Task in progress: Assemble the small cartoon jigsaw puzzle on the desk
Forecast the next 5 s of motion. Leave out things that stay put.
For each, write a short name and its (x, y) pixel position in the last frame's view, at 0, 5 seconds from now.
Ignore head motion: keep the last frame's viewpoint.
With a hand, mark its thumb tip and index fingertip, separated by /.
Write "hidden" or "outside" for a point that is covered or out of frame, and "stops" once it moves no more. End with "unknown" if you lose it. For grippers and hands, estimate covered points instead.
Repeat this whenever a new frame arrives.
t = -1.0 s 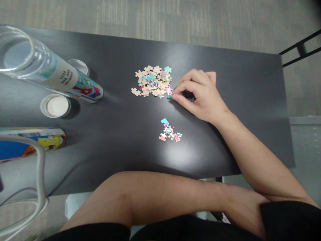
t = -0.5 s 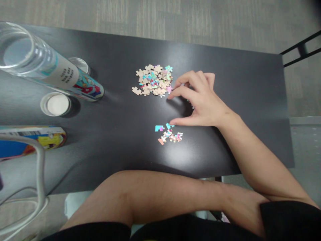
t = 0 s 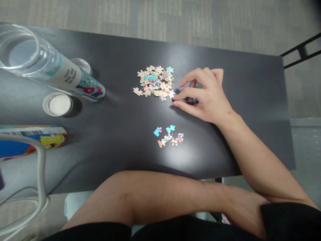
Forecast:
left hand: (258, 226)/(251, 204) (241, 202)/(236, 190)
right hand: (171, 103)/(173, 102) (168, 112)/(169, 105)

